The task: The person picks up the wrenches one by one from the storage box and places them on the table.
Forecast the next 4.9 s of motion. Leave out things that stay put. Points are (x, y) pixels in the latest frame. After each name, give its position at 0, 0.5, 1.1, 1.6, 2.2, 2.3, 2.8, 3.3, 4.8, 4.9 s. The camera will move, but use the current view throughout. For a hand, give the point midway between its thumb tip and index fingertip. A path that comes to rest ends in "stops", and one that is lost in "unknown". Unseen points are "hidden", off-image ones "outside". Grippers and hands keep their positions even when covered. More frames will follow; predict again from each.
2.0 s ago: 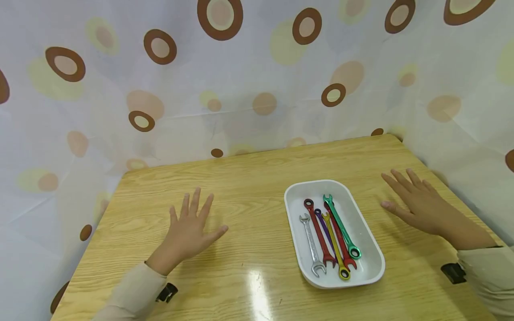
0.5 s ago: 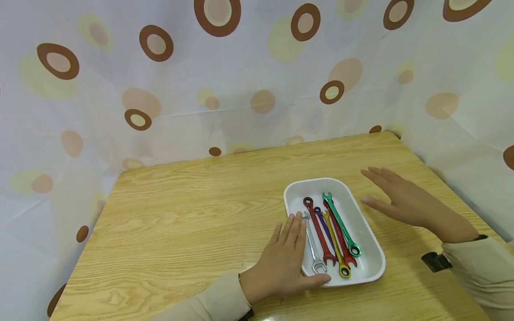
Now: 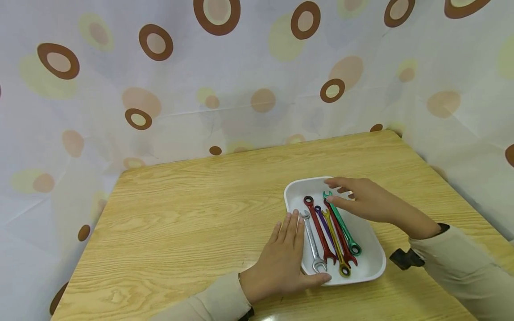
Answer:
purple wrench: (325, 229) (325, 229) (325, 229) (325, 229) (324, 230) (324, 229) (322, 228) (316, 217) (370, 197) (372, 201)
right hand: (329, 190) (317, 210) (323, 218) (326, 217) (323, 219) (323, 219) (319, 217) (313, 206) (366, 186) (367, 189)

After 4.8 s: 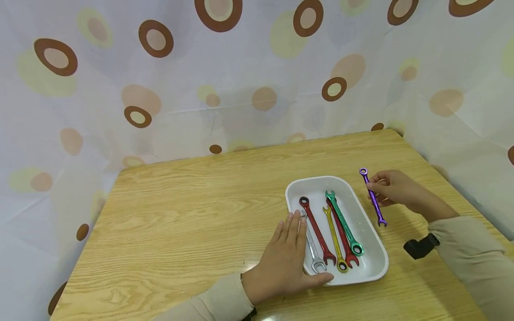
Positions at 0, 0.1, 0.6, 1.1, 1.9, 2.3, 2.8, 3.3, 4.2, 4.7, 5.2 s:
purple wrench: (373, 197) (374, 200) (374, 211) (374, 213) (374, 213) (374, 213) (368, 206) stops
right hand: (367, 185) (369, 189) (368, 201) (370, 205) (370, 205) (370, 203) (364, 175) (330, 186) (317, 210) (315, 219) (318, 221)

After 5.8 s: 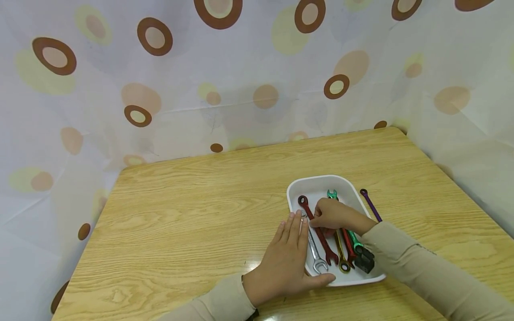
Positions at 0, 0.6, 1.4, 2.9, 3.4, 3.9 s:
red ratchet wrench: (317, 230) (317, 230) (320, 215) (388, 203) stops
right hand: (318, 222) (317, 221) (319, 208) (382, 196) (381, 200) (384, 201)

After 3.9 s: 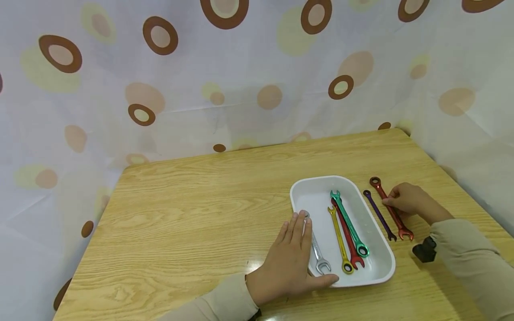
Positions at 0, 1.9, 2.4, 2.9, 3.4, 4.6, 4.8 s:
right hand: (387, 203) (387, 197) (362, 179) (331, 196) (317, 214) (317, 228) (317, 228)

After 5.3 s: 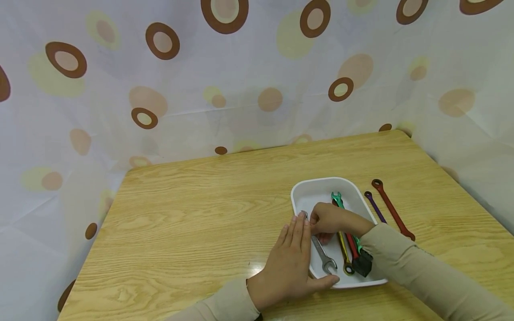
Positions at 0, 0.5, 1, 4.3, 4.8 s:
silver open-end wrench: (316, 242) (316, 240) (317, 227) hidden hidden
right hand: (315, 230) (313, 228) (317, 216) unknown

